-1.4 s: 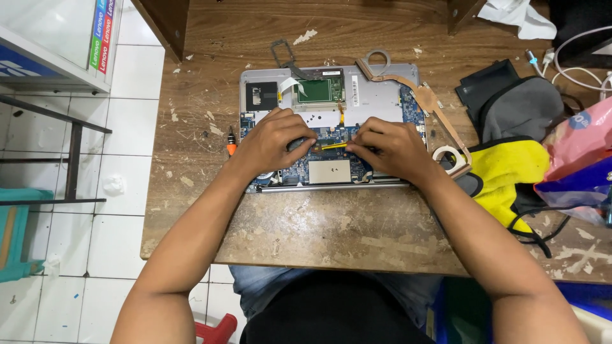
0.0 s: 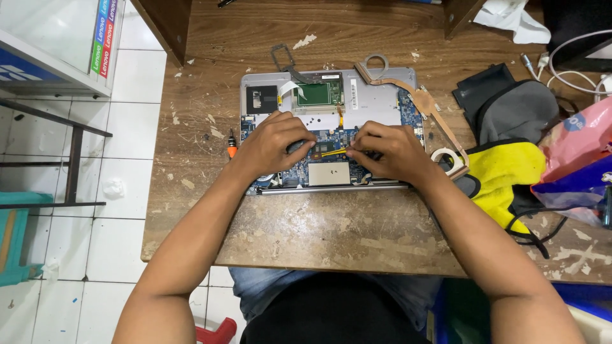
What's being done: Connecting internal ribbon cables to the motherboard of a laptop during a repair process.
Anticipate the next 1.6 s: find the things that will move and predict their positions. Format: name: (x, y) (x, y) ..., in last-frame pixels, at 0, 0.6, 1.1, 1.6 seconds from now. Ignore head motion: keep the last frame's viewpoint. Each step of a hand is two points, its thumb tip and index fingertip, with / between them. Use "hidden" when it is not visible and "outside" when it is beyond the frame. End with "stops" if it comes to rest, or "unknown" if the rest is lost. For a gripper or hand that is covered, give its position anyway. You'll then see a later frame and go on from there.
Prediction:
yellow tweezers: (341, 151) (340, 142) (351, 141) (356, 140)
right hand: (349, 150)/(357, 154) (348, 140)/(356, 149) (356, 140)/(369, 144) (361, 136)/(375, 143)

